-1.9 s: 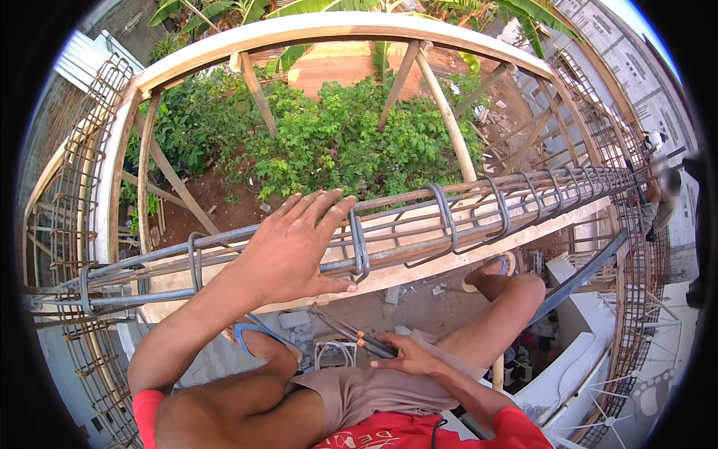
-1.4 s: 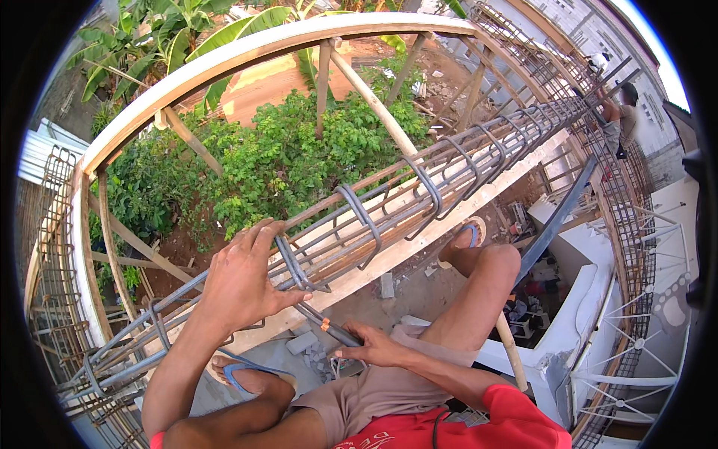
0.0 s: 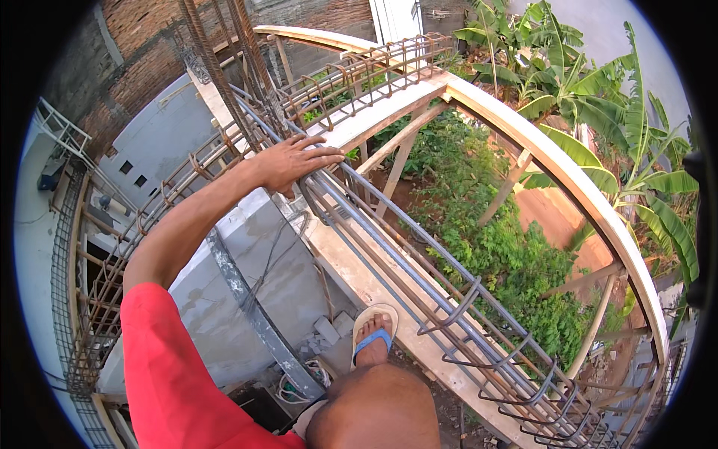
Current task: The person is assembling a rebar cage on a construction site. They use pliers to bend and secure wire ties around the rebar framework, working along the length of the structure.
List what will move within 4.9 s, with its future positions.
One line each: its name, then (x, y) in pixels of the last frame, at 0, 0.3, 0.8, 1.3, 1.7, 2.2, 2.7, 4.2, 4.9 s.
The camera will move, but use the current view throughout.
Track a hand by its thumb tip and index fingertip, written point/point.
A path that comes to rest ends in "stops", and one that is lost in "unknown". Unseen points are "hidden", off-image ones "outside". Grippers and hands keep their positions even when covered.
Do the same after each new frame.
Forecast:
doubled steel rebar stirrup: hidden hidden hidden hidden (315, 194) (336, 208) (364, 210) stops
steel rebar stirrup: hidden hidden hidden hidden hidden hidden hidden (311, 188) (320, 202)
left hand: (287, 197)/(343, 154) (309, 202)/(363, 160) (381, 271)/(447, 226) (311, 220)/(381, 173) (293, 191)/(352, 155) (320, 211)/(366, 169) (309, 199)/(365, 137) (299, 199)/(356, 152) (316, 208)/(367, 165)
right hand: outside outside/(457, 442) outside/(455, 445) (457, 448)/(459, 442) (457, 445)/(455, 442) stops

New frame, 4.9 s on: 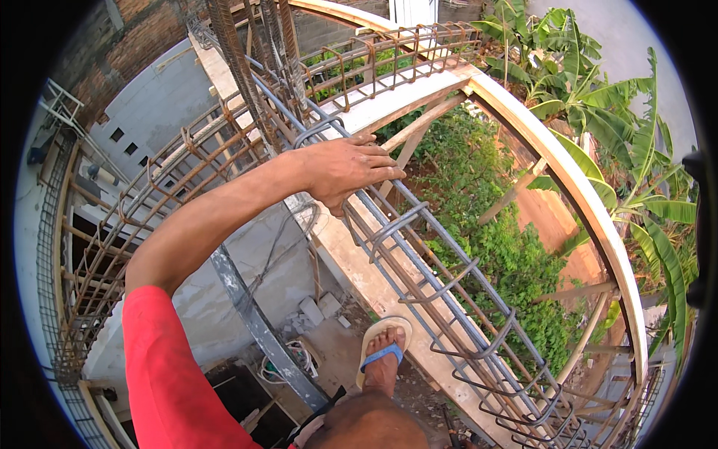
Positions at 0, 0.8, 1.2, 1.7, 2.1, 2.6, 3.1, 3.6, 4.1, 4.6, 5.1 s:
doubled steel rebar stirrup: (395, 226) (393, 230) (400, 232) (400, 232) (400, 232) (404, 226) (440, 241) (440, 241) (440, 241) (440, 241) (439, 232)
steel rebar stirrup: (350, 216) (362, 198) (370, 187) (370, 187) (370, 187) (370, 187) (377, 182) (373, 176) (354, 159) (345, 159) (338, 173)
left hand: (335, 213)/(403, 171) (365, 254)/(437, 209) (346, 166)/(345, 127) (314, 130)/(310, 120) (311, 126)/(306, 118) (389, 221)/(383, 200) (405, 238)/(399, 223) (377, 188)/(365, 171) (357, 165)/(346, 163) (373, 176)/(358, 165) (409, 236)/(399, 227)
right hand: outside/(451, 445) outside/(450, 442) (457, 448)/(451, 443) outside/(451, 444) outside/(451, 447) outside/(450, 447) outside/(450, 446) (444, 448)/(449, 445) (442, 448)/(448, 446) stops

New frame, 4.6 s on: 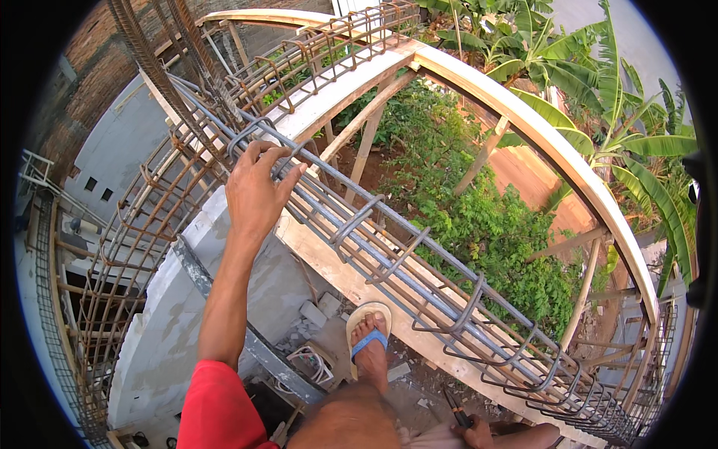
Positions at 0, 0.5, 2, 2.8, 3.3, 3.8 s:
pliers with black and orange handles: (455, 409) (455, 410) (444, 404) (443, 404) (439, 405) (447, 417)
doubled steel rebar stirrup: (353, 222) (362, 209) (416, 251) (416, 251) hidden hidden
steel rebar stirrup: (292, 159) (291, 174) (291, 174) (291, 174) hidden hidden
doubled steel rebar stirrup: (462, 312) (462, 312) (462, 312) (452, 321) (439, 281) (439, 281)
left hand: (307, 170)/(292, 163) (354, 219)/(343, 214) (473, 368)/(526, 318) (476, 365)/(527, 312) (489, 367)/(542, 291) (454, 293)/(466, 231)
right hand: (456, 428)/(462, 420) (451, 429)/(465, 425) (441, 426)/(453, 421) (438, 428)/(451, 419) (436, 427)/(447, 417) (447, 444)/(455, 428)

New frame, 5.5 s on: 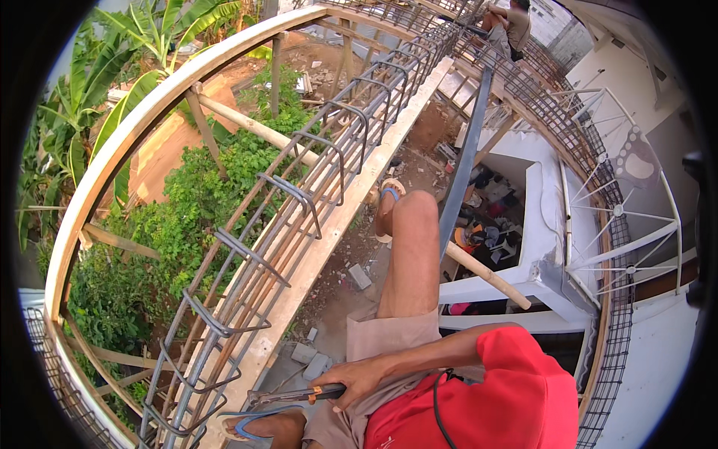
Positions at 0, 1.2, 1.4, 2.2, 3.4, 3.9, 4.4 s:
pliers with black and orange handles: (305, 394) (451, 246) (420, 268) (379, 251) hidden (464, 220) (464, 172)
right hand: (342, 415)/(314, 402) (444, 255)/(439, 249) (414, 271)/(409, 271) (373, 251)/(368, 253) (458, 239)/(452, 246) (459, 225)/(455, 236) (491, 162)/(466, 154)

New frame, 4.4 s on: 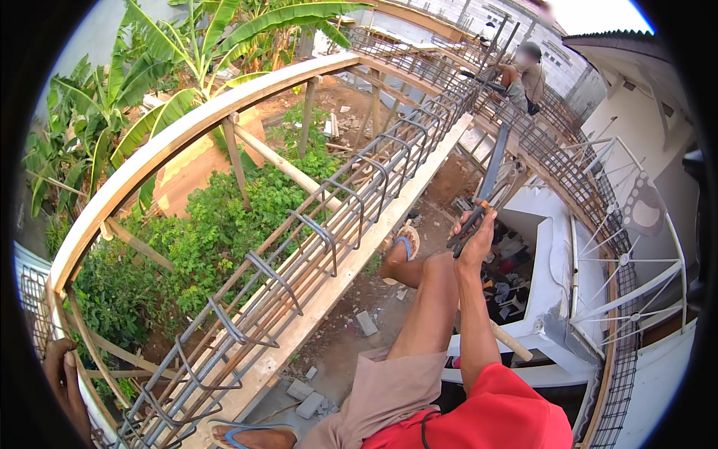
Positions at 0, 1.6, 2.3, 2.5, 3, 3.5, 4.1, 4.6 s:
pliers with black and orange handles: (469, 226) (395, 229) (383, 228) hidden hidden hidden hidden hidden
bundle of thin tie wire: hidden (120, 309) (127, 307) (123, 314) (208, 292) (207, 294) (209, 288) (168, 280)
left hand: (63, 348)/(62, 336) (120, 312)/(127, 313) (129, 319)/(139, 318) (131, 327)/(140, 324) (221, 295)/(224, 289) (221, 300)/(220, 298) (225, 296)/(224, 292) (179, 280)/(188, 283)
right hand: (493, 217)/(472, 210) (384, 241)/(407, 233) (377, 232)/(395, 226) (393, 209)/(403, 201) (245, 338)/(234, 314) (253, 339)/(238, 315) (261, 336)/(241, 311) (257, 332)/(238, 307)

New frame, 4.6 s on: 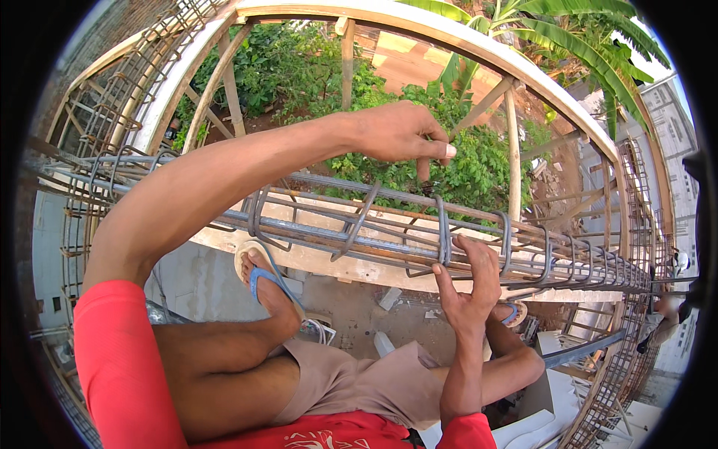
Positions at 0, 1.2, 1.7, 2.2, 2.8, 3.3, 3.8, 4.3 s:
bundle of thin tie wire: (435, 140) (406, 86) (416, 163) (409, 128) (380, 102) (379, 165) (407, 147) (413, 217)
left hand: (455, 158)/(440, 162) (485, 224)/(507, 210) (447, 142)/(431, 145) (435, 106)/(418, 121) (398, 88)/(376, 117) (396, 154)/(373, 173) (419, 145)/(404, 166) (419, 223)/(406, 227)
right hand: (437, 265)/(462, 238) (505, 252)/(516, 253) (446, 236)/(454, 228) (439, 230)/(447, 218) (407, 283)/(409, 278) (392, 279)/(397, 270) (382, 273)/(384, 260) (380, 271)/(388, 251)

